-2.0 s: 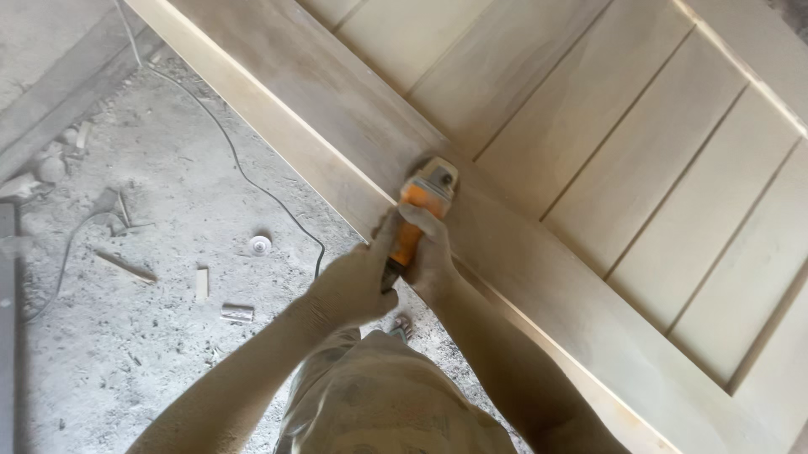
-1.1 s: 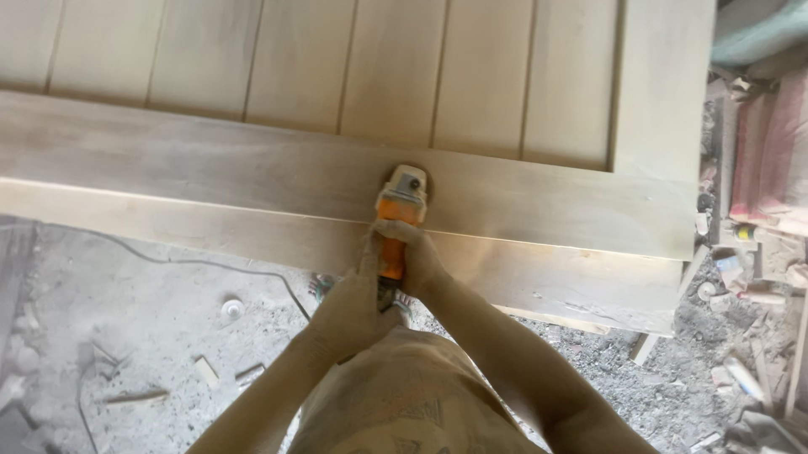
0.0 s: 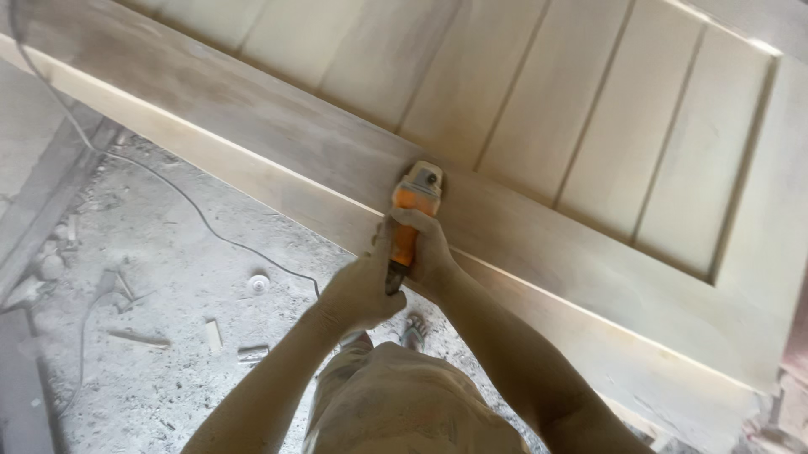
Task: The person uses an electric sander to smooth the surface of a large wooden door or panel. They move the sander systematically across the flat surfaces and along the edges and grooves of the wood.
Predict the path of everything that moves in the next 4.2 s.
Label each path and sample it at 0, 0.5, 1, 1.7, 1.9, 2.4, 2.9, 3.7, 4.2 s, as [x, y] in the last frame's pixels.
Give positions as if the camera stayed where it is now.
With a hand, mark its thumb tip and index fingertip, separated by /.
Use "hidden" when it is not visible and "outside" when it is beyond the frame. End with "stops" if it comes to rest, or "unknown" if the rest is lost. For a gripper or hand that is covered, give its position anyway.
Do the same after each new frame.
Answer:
orange electric sander: [410, 219] [287, 133] [437, 210] [634, 308] [566, 267] [343, 148] [200, 86] [469, 223] [637, 322]
left hand: [395, 298]/[378, 216] [295, 203]/[283, 164] [421, 284]/[405, 208] [584, 370]/[612, 284] [528, 333]/[540, 253] [328, 228]/[318, 171] [203, 161]/[159, 80] [453, 298]/[435, 214] [590, 392]/[617, 311]
right hand: [399, 217]/[389, 222] [271, 128]/[269, 131] [426, 198]/[417, 206] [626, 297]/[606, 282] [556, 255]/[541, 250] [331, 138]/[328, 143] [183, 78]/[186, 83] [457, 208]/[448, 210] [626, 318]/[605, 302]

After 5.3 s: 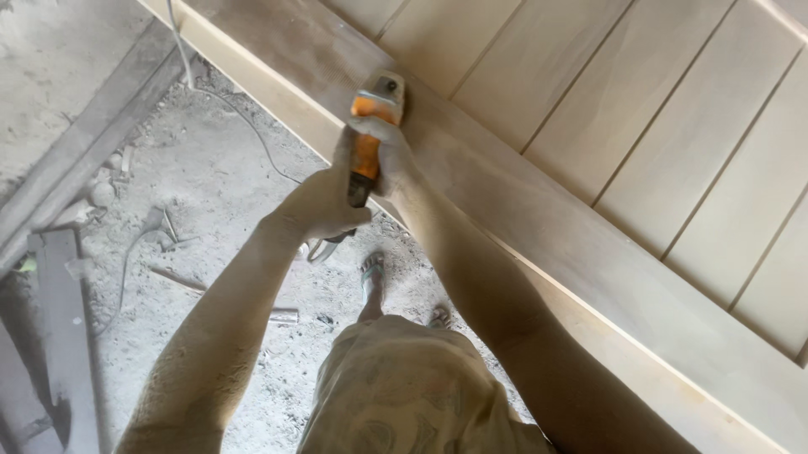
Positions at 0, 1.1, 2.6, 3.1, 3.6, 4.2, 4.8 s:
orange electric sander: [371, 134] [704, 417] [564, 321] [748, 435] [607, 306] [487, 209] [671, 350]
left hand: [363, 216]/[341, 135] outside/[685, 393] [528, 393]/[524, 309] outside/[726, 408] [561, 372]/[576, 298] [462, 285]/[456, 191] [619, 413]/[640, 330]
right hand: [355, 122]/[348, 126] [691, 410]/[665, 390] [558, 313]/[544, 317] [744, 427]/[717, 396] [600, 297]/[581, 289] [475, 195]/[463, 200] [662, 340]/[644, 332]

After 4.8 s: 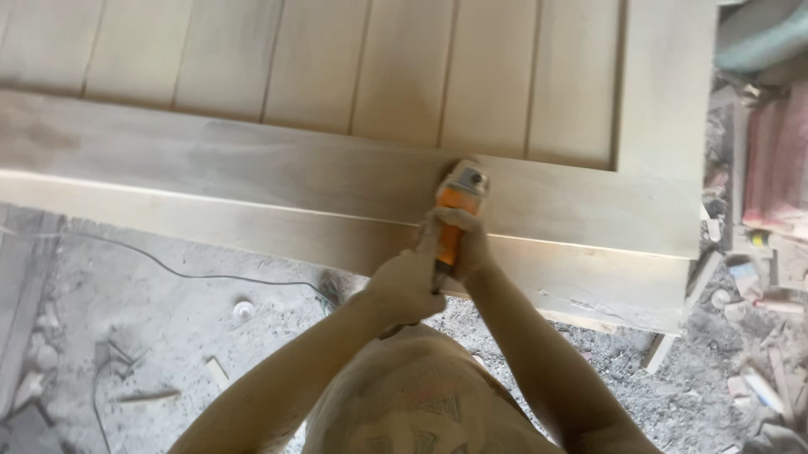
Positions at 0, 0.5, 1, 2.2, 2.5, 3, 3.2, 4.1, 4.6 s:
orange electric sander: [454, 219] [504, 208] [251, 168] [494, 211] [600, 243] [388, 240] [271, 231] [52, 208] [239, 205]
left hand: [435, 302]/[421, 218] [482, 280]/[479, 197] [252, 249]/[239, 211] [453, 278]/[471, 191] [541, 298]/[573, 221] [346, 311]/[368, 220] [237, 310]/[243, 204] [45, 298]/[53, 274] [195, 289]/[206, 192]
right hand: [443, 215]/[432, 217] [498, 202]/[486, 196] [241, 162]/[239, 168] [486, 202]/[475, 193] [599, 232]/[586, 213] [382, 231]/[378, 222] [263, 221]/[261, 218] [31, 203]/[40, 208] [242, 204]/[243, 199]

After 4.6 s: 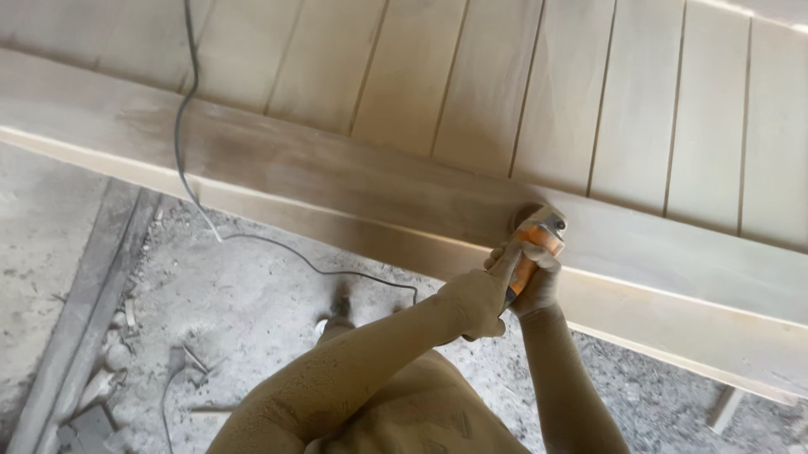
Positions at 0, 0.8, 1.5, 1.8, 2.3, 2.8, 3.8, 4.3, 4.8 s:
orange electric sander: [530, 252] [217, 144] [363, 170] [490, 217] [488, 327] [240, 304] [366, 104] [450, 138] [445, 122]
black power cord: [225, 237] [225, 237] [225, 237] [225, 237] [225, 237] outside [108, 211] [146, 216] [143, 217]
left hand: [493, 327]/[504, 239] [203, 221]/[198, 181] [329, 241]/[339, 155] [437, 278]/[466, 206] [234, 167]/[216, 124] outside [180, 222]/[174, 225] [179, 224]/[187, 220] [215, 195]/[209, 193]
right hand: [525, 250]/[506, 243] [203, 137]/[201, 145] [361, 168]/[353, 170] [482, 209]/[479, 198] [495, 328]/[484, 301] [242, 299]/[268, 270] [356, 87]/[381, 78] [429, 154]/[440, 140] [424, 135]/[436, 127]

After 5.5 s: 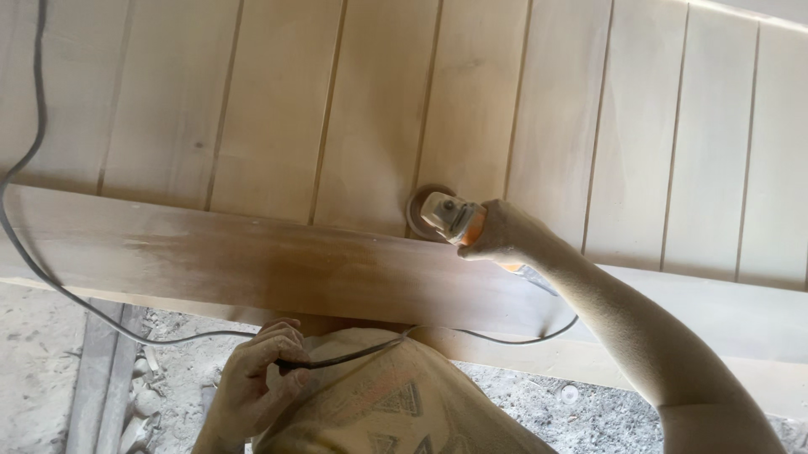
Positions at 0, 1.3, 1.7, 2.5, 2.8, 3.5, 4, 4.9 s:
orange electric sander: [480, 232] [502, 176] [515, 238] [522, 198] [526, 125] [488, 190] [511, 56] [488, 113]
black power cord: [208, 334] [196, 340] [201, 340] [210, 337] [191, 342] [181, 335] [185, 324] [163, 328]
left hand: [311, 373]/[303, 371] [306, 374]/[311, 359] [301, 372]/[308, 354] [308, 369]/[319, 349] [289, 377]/[307, 350] [238, 385]/[275, 350] [249, 373]/[279, 344] [170, 382]/[216, 348]
right hand: [467, 257]/[475, 238] [480, 195]/[492, 182] [499, 266]/[501, 240] [504, 220]/[509, 204] [504, 141]/[510, 124] [475, 216]/[469, 187] [488, 75]/[491, 58] [477, 135]/[482, 114]

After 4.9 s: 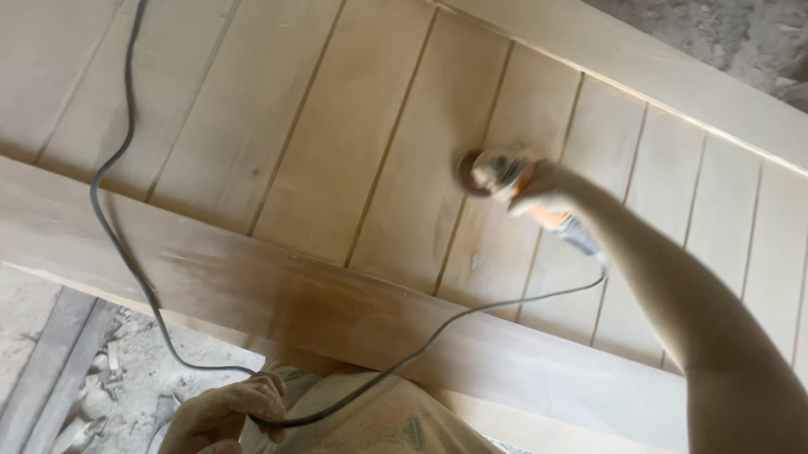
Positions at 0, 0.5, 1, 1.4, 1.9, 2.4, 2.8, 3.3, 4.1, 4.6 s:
orange electric sander: [528, 195] [517, 169] [490, 214] [535, 150] [513, 280] [569, 150] [564, 251] [456, 246] [337, 166] [325, 132]
black power cord: [215, 368] [205, 375] [192, 387] [186, 393] [189, 406] [212, 389] [171, 403] [41, 410] outside outside
left hand: [217, 428]/[260, 396] outside/[223, 426] outside/[215, 437] outside outside outside outside/[222, 441] [134, 419]/[135, 409] outside outside
right hand: [515, 213]/[520, 194] [496, 183]/[498, 162] [477, 238]/[476, 209] [508, 159]/[512, 149] [497, 303]/[492, 269] [542, 152]/[547, 143] [539, 262]/[545, 251] [431, 258]/[440, 242] [308, 161]/[330, 150] [292, 133]/[296, 116]

